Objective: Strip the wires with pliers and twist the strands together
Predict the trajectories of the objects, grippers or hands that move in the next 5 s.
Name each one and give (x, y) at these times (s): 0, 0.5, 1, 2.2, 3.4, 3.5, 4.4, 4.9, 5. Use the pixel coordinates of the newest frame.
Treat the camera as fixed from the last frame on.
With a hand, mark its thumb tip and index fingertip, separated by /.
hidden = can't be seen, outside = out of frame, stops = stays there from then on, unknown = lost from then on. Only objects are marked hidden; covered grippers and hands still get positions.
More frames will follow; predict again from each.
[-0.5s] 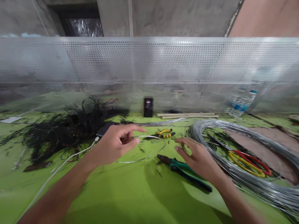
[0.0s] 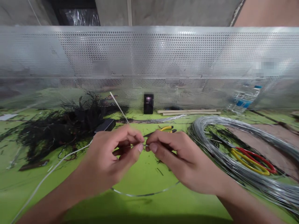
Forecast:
silver wire loop with thin strand: (145, 195) (146, 202) (149, 207) (152, 194) (150, 178) (149, 180) (151, 195) (152, 199) (152, 199)
left hand: (141, 145)/(142, 148) (144, 141)/(147, 145) (147, 140)/(148, 142) (145, 135)/(150, 137) (138, 146)/(147, 138) unknown
right hand: (149, 147)/(152, 159) (149, 141)/(157, 154) (151, 139)/(160, 154) (153, 136)/(155, 147) (159, 142)/(157, 152) (159, 142)/(156, 151) (157, 144)/(164, 155) stops

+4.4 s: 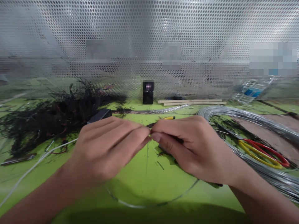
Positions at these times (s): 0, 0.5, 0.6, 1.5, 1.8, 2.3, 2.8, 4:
green-handled pliers: (175, 161) (175, 161) (175, 161) (175, 161) (175, 161) (175, 161) (187, 163) (169, 173)
silver wire loop with thin strand: (149, 206) (150, 212) (150, 213) (145, 141) (147, 141) (152, 132) (155, 133) (159, 142)
left hand: (140, 137)/(146, 136) (145, 134)/(146, 134) (149, 136)/(145, 137) (140, 142)/(142, 149) (140, 139)/(143, 145) (139, 133)/(142, 139) (136, 134)/(140, 142) (132, 139)/(143, 136)
right hand: (158, 136)/(166, 151) (158, 137)/(164, 152) (158, 137)/(164, 152) (150, 143)/(146, 144) (151, 143)/(145, 145) (167, 125)/(167, 124) (185, 168)/(188, 166) (164, 187)/(156, 172)

